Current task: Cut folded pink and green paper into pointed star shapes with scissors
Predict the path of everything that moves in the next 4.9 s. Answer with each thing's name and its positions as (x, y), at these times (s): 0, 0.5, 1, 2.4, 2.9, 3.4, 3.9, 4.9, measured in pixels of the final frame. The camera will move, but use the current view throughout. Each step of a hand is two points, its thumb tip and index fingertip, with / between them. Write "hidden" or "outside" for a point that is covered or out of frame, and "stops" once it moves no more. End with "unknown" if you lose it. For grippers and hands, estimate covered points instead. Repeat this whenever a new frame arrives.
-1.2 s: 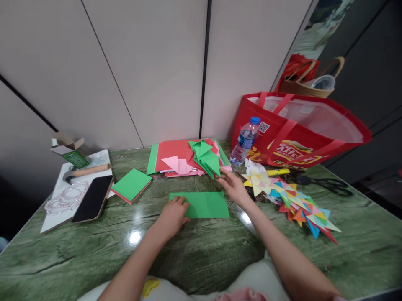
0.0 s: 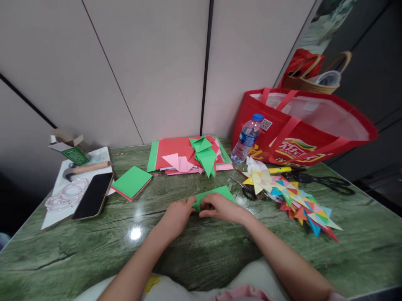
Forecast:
folded green paper piece: (206, 199) (203, 200) (205, 202) (203, 209) stops
left hand: (192, 209)/(196, 207) (198, 221)/(203, 209) (196, 222)/(205, 203) (195, 229)/(194, 209) (199, 230)/(194, 200) (194, 223)/(191, 200) (196, 229)/(195, 207) (197, 229)/(192, 206)
right hand: (199, 215)/(203, 214) (200, 209)/(202, 208) (202, 208)/(203, 210) (198, 208)/(199, 207) (198, 206)/(199, 204) (197, 204)/(198, 206) (201, 204)/(198, 203) (205, 204)/(195, 202)

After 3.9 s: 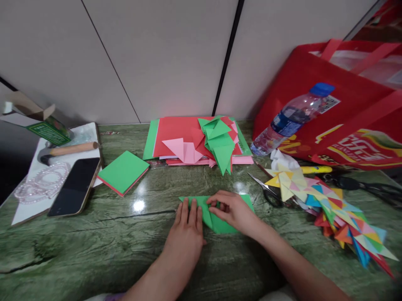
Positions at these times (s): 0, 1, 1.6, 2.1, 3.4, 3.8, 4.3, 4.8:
left hand: (200, 237)/(200, 209) (202, 237)/(196, 208) (204, 240)/(197, 207) (205, 241)/(198, 207) (203, 241)/(197, 207) (198, 236)/(192, 201) (205, 248)/(192, 207) (199, 272)/(208, 219)

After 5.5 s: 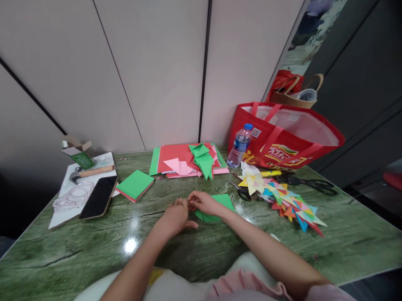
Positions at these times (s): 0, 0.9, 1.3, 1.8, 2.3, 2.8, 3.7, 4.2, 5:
folded green paper piece: (207, 213) (207, 206) (200, 203) (197, 204) (197, 205) (199, 206) stops
left hand: (195, 226)/(187, 208) (192, 218)/(190, 205) (190, 218)/(193, 204) (191, 214)/(195, 205) (190, 214)/(199, 197) (199, 208)/(201, 203) (201, 212)/(199, 209) stops
right hand: (186, 204)/(183, 201) (220, 190)/(221, 187) (211, 197)/(210, 195) (209, 212)/(207, 209) (213, 213)/(204, 205) (212, 214)/(203, 207) (214, 215)/(204, 207) (214, 215)/(204, 207) (218, 215)/(211, 212)

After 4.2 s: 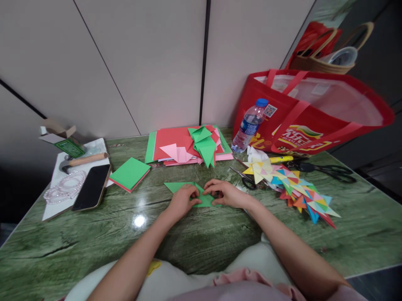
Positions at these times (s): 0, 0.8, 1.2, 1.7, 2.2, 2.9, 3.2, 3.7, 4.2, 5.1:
left hand: (201, 202)/(198, 199) (200, 201)/(200, 198) (200, 201)/(200, 197) (200, 201)/(202, 197) (200, 202)/(202, 197) (200, 201)/(203, 195) (199, 202)/(204, 192) (199, 201)/(203, 189) (199, 200)/(202, 188) (198, 202)/(199, 184)
right hand: (214, 205)/(204, 198) (219, 205)/(211, 202) (221, 204)/(213, 203) (220, 205)/(218, 205) (214, 203)/(212, 202) (210, 197)/(208, 199) (207, 191)/(205, 194) (217, 202)/(216, 197) (223, 206)/(223, 204) (205, 192)/(205, 188)

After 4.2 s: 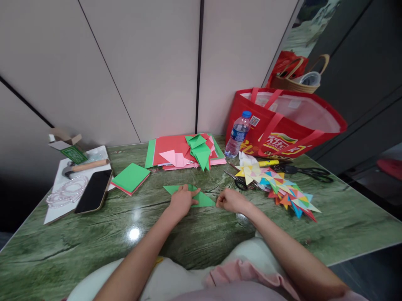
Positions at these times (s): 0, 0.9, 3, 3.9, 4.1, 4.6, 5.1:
bunch of green and red folded papers: (198, 146) (198, 146) hidden (197, 198) stops
bunch of pink folded papers: (210, 145) (210, 145) (210, 145) (210, 145) (199, 149) (204, 146) (191, 190)
left hand: (196, 201)/(199, 190) (196, 203)/(196, 186) (169, 168)/(176, 165) (163, 163)/(167, 163) (161, 164)/(163, 163) (169, 161)/(170, 160) unknown
right hand: (219, 206)/(219, 205) (202, 194)/(202, 190) unknown

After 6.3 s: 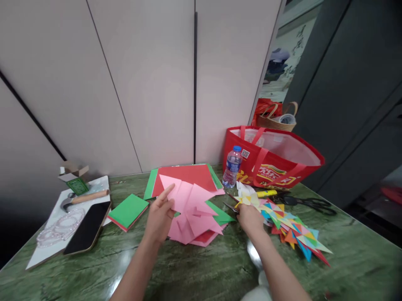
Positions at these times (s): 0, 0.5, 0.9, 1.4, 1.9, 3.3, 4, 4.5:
folded pink paper piece: (187, 194) (180, 192) (180, 192) (181, 194) (188, 193) (192, 192) (187, 192) (179, 188)
small black-handled scissors: (236, 209) (234, 213) (242, 191) (205, 200) (211, 202) (213, 204) (211, 203) (199, 217)
left hand: (176, 200)/(175, 186) (169, 197)/(167, 186) (170, 199)/(163, 184) (179, 202)/(169, 187) (185, 205)/(179, 191) (191, 207)/(188, 194) (188, 206)/(184, 192) (180, 201)/(174, 188)
right hand: (241, 214)/(240, 213) (243, 216)/(239, 215) (240, 198)/(241, 187) (194, 200)/(202, 195) (200, 206)/(207, 197) (202, 207)/(207, 196) (200, 206)/(205, 194) (187, 221)/(191, 212)

